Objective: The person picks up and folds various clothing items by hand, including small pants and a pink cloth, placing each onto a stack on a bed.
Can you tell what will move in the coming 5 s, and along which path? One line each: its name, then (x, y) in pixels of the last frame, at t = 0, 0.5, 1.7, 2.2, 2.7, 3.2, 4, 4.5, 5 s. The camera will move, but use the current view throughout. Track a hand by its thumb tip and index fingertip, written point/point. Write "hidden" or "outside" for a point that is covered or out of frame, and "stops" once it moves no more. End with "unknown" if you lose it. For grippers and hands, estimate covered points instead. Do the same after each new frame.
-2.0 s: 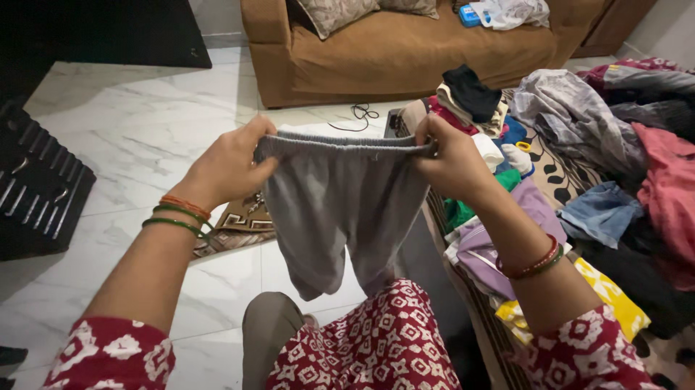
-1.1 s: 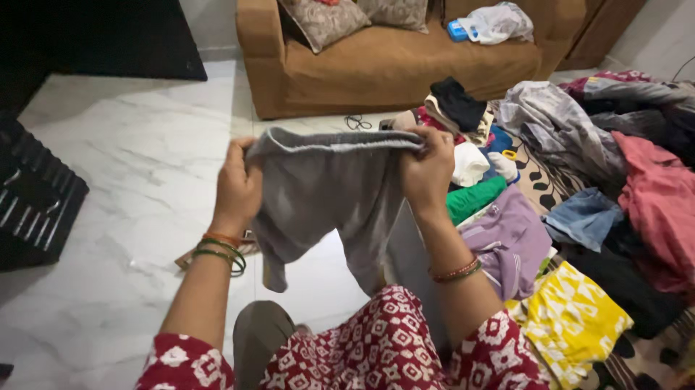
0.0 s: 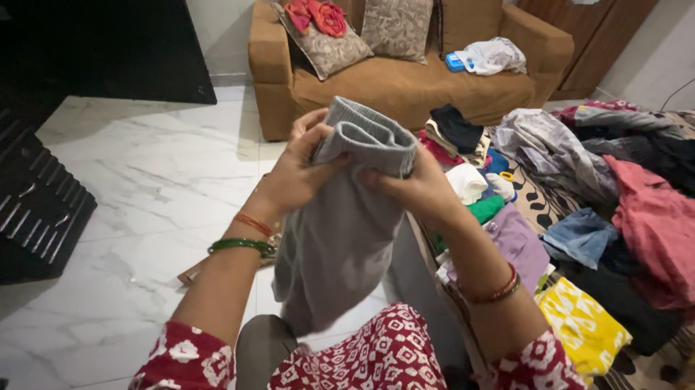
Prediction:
small grey pants: (345, 217) (366, 232) (354, 246) (353, 235) (355, 237) (369, 247) (363, 289) (341, 298) (332, 292)
left hand: (347, 159)/(343, 140) (333, 165)/(348, 151) (300, 122)/(319, 127) (324, 271)/(342, 279) (315, 307)/(352, 289) (333, 293)/(372, 304) (317, 290)/(363, 277) (290, 289)/(339, 273) (314, 299)/(336, 287)
right hand: (363, 179)/(367, 130) (360, 175)/(361, 140) (430, 228)/(389, 214) (386, 202)/(375, 186) (402, 166)/(386, 166) (427, 150)/(402, 147) (419, 226)/(420, 232) (343, 333)/(348, 272) (375, 291)/(362, 284)

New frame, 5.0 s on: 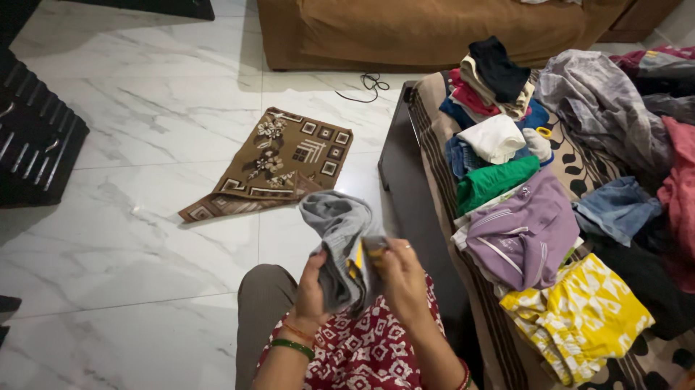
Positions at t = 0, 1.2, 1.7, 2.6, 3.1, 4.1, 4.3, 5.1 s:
small grey pants: (340, 247) (356, 248) (350, 240) (380, 290) (377, 285) (455, 345) (471, 325) (487, 242)
left hand: (321, 253)/(345, 242) (332, 225)/(357, 240) (344, 220)/(358, 222) (343, 230)/(323, 189) (358, 245)/(341, 223) (392, 295)/(398, 285) (398, 251)/(416, 256) (402, 243)/(422, 247)
right hand: (387, 251)/(374, 241) (406, 232)/(393, 224) (360, 267)/(349, 227) (390, 241)/(367, 238) (423, 266)/(395, 267) (470, 306)/(465, 287) (501, 286)/(474, 286) (517, 294)/(469, 257)

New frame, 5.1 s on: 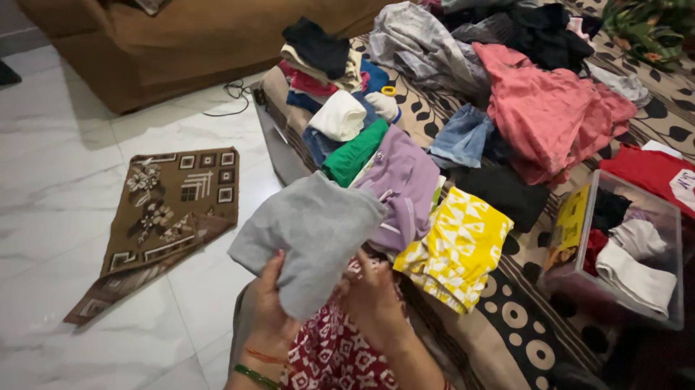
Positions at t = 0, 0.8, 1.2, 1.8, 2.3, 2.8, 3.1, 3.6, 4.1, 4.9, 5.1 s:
small grey pants: (309, 236) (424, 117) (407, 128) (425, 96) (419, 129) stops
blue denim shorts: (462, 138) (462, 138) (462, 138) (462, 138) (465, 129) (393, 106) (338, 192) (246, 225) (179, 221) (158, 267) (183, 279)
left hand: (278, 255)/(304, 248) (382, 185)/(358, 158) (381, 173)/(373, 136) (397, 154)/(383, 117) (396, 154)/(378, 120) (315, 173)/(343, 164) (295, 193)/(319, 188) (271, 212)/(286, 177) (199, 183)/(202, 161) (204, 187)/(207, 168) (200, 219)/(231, 201)
right hand: (388, 257)/(338, 241) (446, 144)/(435, 141) (424, 152)/(425, 160) (438, 122)/(447, 132) (483, 151)/(486, 145) (411, 170)/(411, 159) (354, 225)/(354, 213) (316, 286)/(311, 285) (316, 304)/(312, 293) (264, 213)/(260, 171) (289, 217)/(285, 185)

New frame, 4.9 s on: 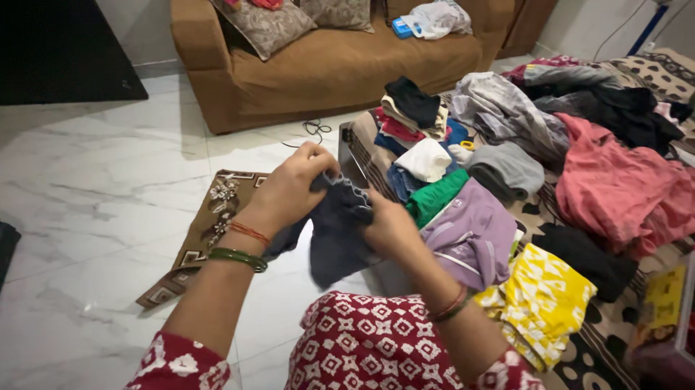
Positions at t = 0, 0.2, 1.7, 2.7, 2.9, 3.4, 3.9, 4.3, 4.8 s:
blue denim shorts: (335, 233) (353, 244) (410, 222) (392, 276) (395, 266) (396, 261) (409, 269) (465, 252) (662, 162)
left hand: (323, 190)/(332, 174) (309, 218)/(338, 207) (398, 196)/(389, 175) (336, 184)/(349, 175) (344, 201)/(365, 201) (363, 218)/(378, 219) (394, 253)/(386, 220) (464, 326)/(487, 284) (472, 221)/(463, 191)
right hand: (359, 224)/(362, 186) (383, 231)/(383, 203) (421, 178)/(432, 164) (394, 245)/(385, 237) (403, 230)/(394, 227) (426, 226)/(404, 230) (436, 255)/(475, 244) (474, 268)/(460, 262) (583, 206)/(606, 186)

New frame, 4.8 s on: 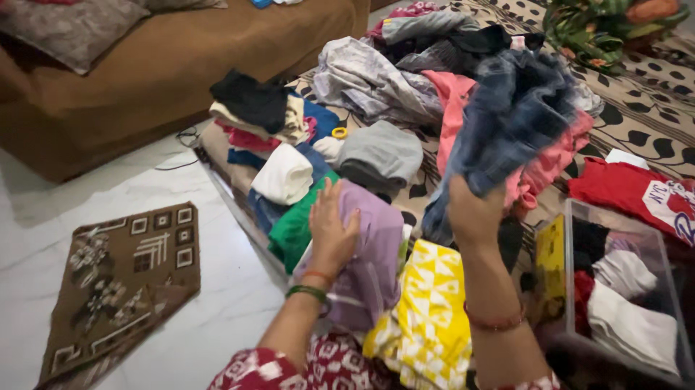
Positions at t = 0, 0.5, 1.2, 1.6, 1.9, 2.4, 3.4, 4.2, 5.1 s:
blue denim shorts: (505, 125) (390, 126) (390, 119) (388, 119) (367, 145) stops
pink cloth with dark green trim: (543, 163) (543, 163) (543, 163) (543, 163) (543, 163) (438, 77) (148, 238) (62, 315) (67, 373)
left hand: (356, 213)/(338, 181) (370, 207)/(349, 181) (368, 193)/(351, 167) (367, 192)/(350, 166) (367, 192)/(351, 165) (354, 205)/(328, 178) (96, 228)/(116, 206) outside outside
right hand: (455, 173)/(471, 146) (380, 178)/(366, 146) (380, 162)/(365, 136) (377, 173)/(365, 137) (435, 137)/(467, 111) (503, 104)/(507, 100) (284, 228)/(275, 224) (145, 212)/(130, 213) outside

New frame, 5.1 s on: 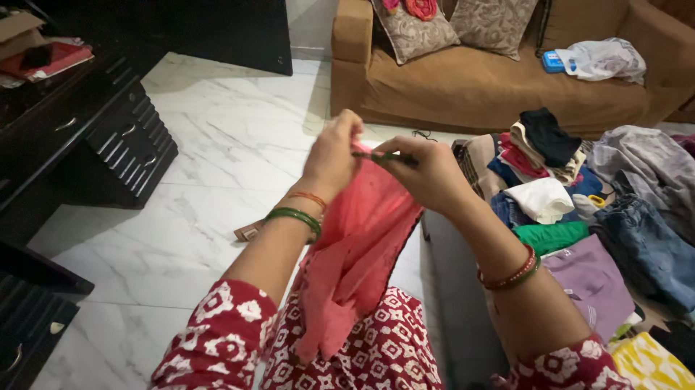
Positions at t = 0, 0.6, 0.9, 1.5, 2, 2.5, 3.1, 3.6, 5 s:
pink cloth with dark green trim: (353, 244) (355, 217) (340, 210) (300, 257) (342, 250) (340, 276) (333, 256) (322, 252) (344, 266)
left hand: (358, 147)/(355, 132) (293, 137)/(280, 127) (235, 150)/(239, 148) (362, 199)/(363, 197) (287, 201)/(289, 197) (367, 247)/(362, 237) (285, 207)/(291, 200) (235, 186)/(241, 185) (352, 216)/(351, 225)
right hand: (379, 162)/(380, 154) (470, 124)/(461, 139) (491, 118)/(482, 115) (363, 220)/(364, 202) (449, 252)/(440, 239) (384, 251)/(376, 243) (419, 243)/(418, 232) (433, 243)/(423, 237) (371, 242)/(369, 245)

